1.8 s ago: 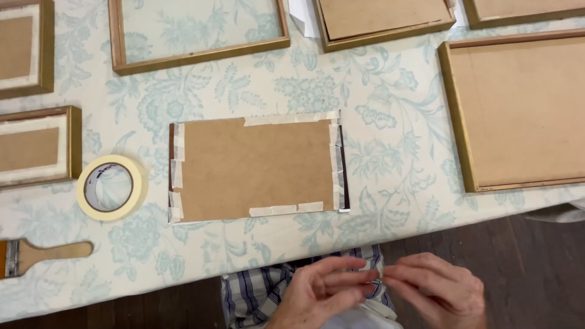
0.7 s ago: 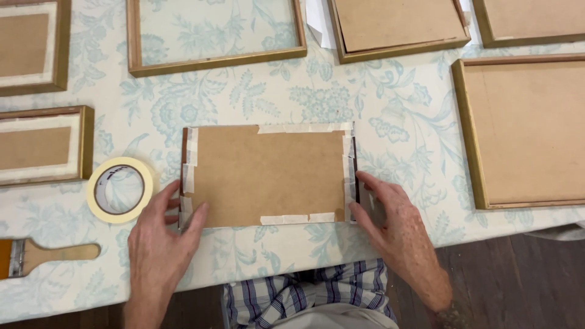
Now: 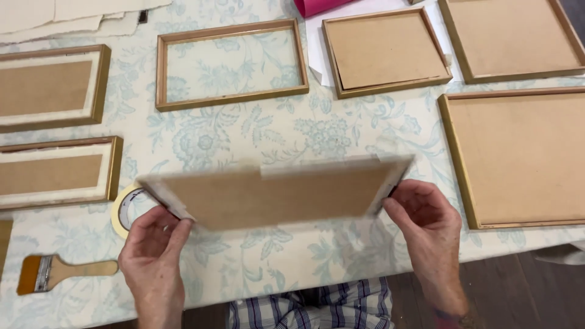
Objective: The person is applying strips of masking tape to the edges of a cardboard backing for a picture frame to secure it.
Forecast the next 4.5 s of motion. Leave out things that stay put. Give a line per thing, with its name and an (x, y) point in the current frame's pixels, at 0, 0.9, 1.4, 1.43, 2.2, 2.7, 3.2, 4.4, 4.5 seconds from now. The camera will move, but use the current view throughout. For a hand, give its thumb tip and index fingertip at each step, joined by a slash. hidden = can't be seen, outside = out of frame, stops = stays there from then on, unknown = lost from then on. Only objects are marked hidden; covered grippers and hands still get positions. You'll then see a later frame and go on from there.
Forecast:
cardboard backing with dark red print: (282, 195) (275, 219) (274, 230) (273, 227) (276, 189) (273, 193) stops
roll of masking tape: (139, 210) (139, 210) (139, 210) (139, 210) (139, 210) (143, 221) (220, 268) (221, 278) (220, 280)
left hand: (188, 223)/(165, 209) (148, 221)/(152, 226) (133, 231)/(135, 220) (145, 227)/(137, 220) (209, 198)/(190, 184) (156, 246)/(148, 218) (239, 303)/(235, 265) (260, 272)/(261, 272) (256, 272)/(260, 272)
right hand: (386, 202)/(394, 186) (401, 213)/(396, 224) (389, 223)/(405, 201) (387, 219)/(398, 202) (364, 190)/(360, 177) (337, 215)/(329, 207) (248, 270)/(244, 252) (268, 271)/(266, 266) (267, 270)/(266, 266)

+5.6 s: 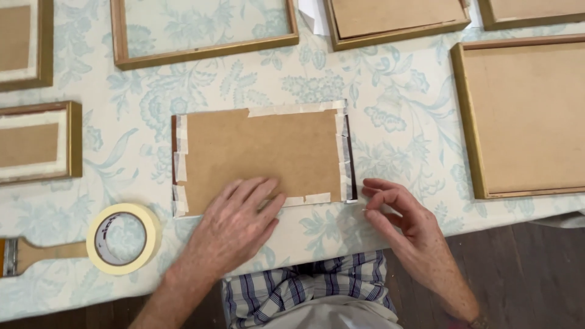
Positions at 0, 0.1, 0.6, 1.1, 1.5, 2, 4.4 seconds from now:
cardboard backing with dark red print: (263, 159) (266, 158) (270, 207) (271, 205) (269, 205) (242, 166) (255, 121)
short strip of masking tape: hidden hidden (387, 253) (374, 278) (405, 273) hidden (357, 68)
left hand: (275, 223)/(280, 193) (270, 214)/(280, 186) (279, 270)/(289, 253) (312, 260)/(318, 234) (313, 254)/(316, 235) (291, 182)/(313, 169) (344, 68)/(324, 65)
right hand: (372, 214)/(366, 217) (371, 212)/(366, 212) (399, 259)/(392, 264) (382, 277)/(381, 280) (410, 260)/(399, 255) (430, 202)/(423, 192) unknown

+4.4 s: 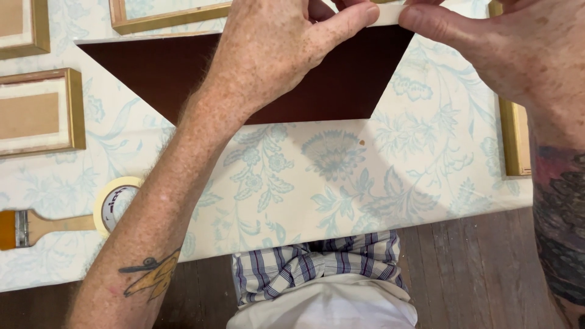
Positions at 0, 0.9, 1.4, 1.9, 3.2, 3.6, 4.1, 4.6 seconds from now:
short strip of masking tape: (388, 14) (390, 16) (395, 13) (395, 17) (395, 37) (401, 45) stops
left hand: (372, 14)/(346, 12) (376, 24)/(358, 20) (379, 24)/(361, 23) (385, 29)/(364, 30) (364, 60)/(372, 26) (388, 59)/(372, 52) (378, 50)/(371, 59) (387, 51)/(373, 56)

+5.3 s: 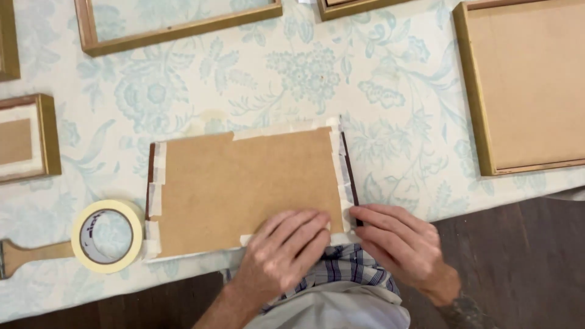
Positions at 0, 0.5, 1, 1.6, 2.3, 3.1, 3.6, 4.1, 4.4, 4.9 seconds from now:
cardboard backing with dark red print: (251, 190) (252, 177) stops
short strip of masking tape: (340, 238) (341, 222) (342, 221) (341, 222) (337, 223) (338, 223) (335, 223) (338, 223) stops
left hand: (324, 238)/(329, 230) (331, 220)/(332, 220) (326, 228)/(333, 221) (325, 228)/(329, 224) (324, 229)/(329, 222) (320, 234)/(328, 222) (323, 230)/(329, 222) (322, 232)/(328, 222) (325, 226)/(329, 224) (336, 223)/(331, 217)
right hand: (354, 238)/(356, 226) (350, 227)/(346, 216) (351, 235)/(352, 217) (348, 218)/(344, 204) (345, 237)/(343, 224) (352, 232)/(348, 225) (344, 233)/(338, 220) (352, 236)/(346, 225) (347, 233)/(350, 219) (347, 229)/(349, 219)

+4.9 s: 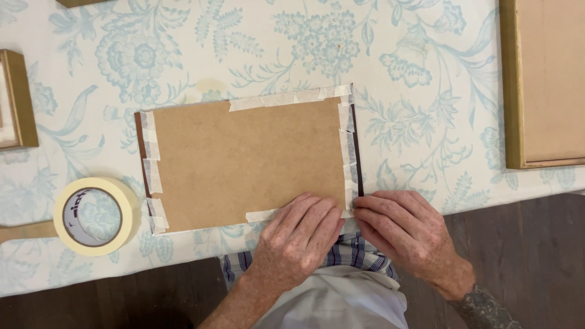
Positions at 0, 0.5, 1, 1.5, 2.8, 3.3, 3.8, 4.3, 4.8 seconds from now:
left hand: (343, 215)/(337, 209) (332, 219)/(338, 212) (333, 218)/(338, 213) (332, 218)/(337, 213) (338, 204)/(332, 220) (338, 203)/(327, 209) (334, 203)/(329, 206) (333, 201)/(326, 204) (331, 201)/(325, 203)
right hand: (353, 221)/(356, 211) (362, 222)/(354, 210) (363, 222)/(354, 210) (355, 216)/(353, 206) (354, 206)/(360, 203) (355, 205)/(360, 202) (355, 203)/(359, 205) (352, 204)/(359, 205) (360, 193)/(371, 194)

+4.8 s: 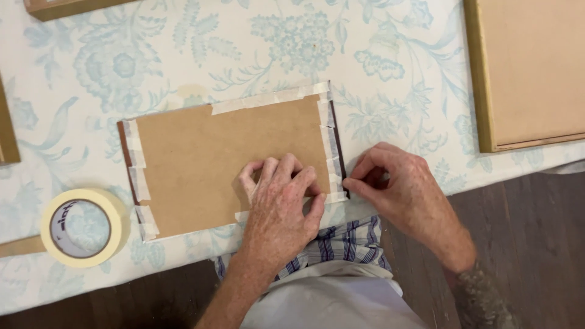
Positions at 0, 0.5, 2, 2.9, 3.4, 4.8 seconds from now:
cardboard backing with dark red print: (233, 162) (234, 162) (229, 166) (234, 169) (242, 166) (204, 79)
short strip of masking tape: (333, 197) (331, 198) (310, 204) (329, 203) (329, 203) hidden
left hand: (318, 197)/(312, 199) (319, 197)/(314, 199) (297, 196)/(299, 189) (262, 205)/(257, 179) (181, 236)/(142, 213) (4, 119)/outside
right hand: (345, 187)/(355, 187) (339, 197)/(359, 194) (316, 202)/(323, 203) (370, 180)/(363, 178) (375, 224)/(362, 183) (364, 23)/outside

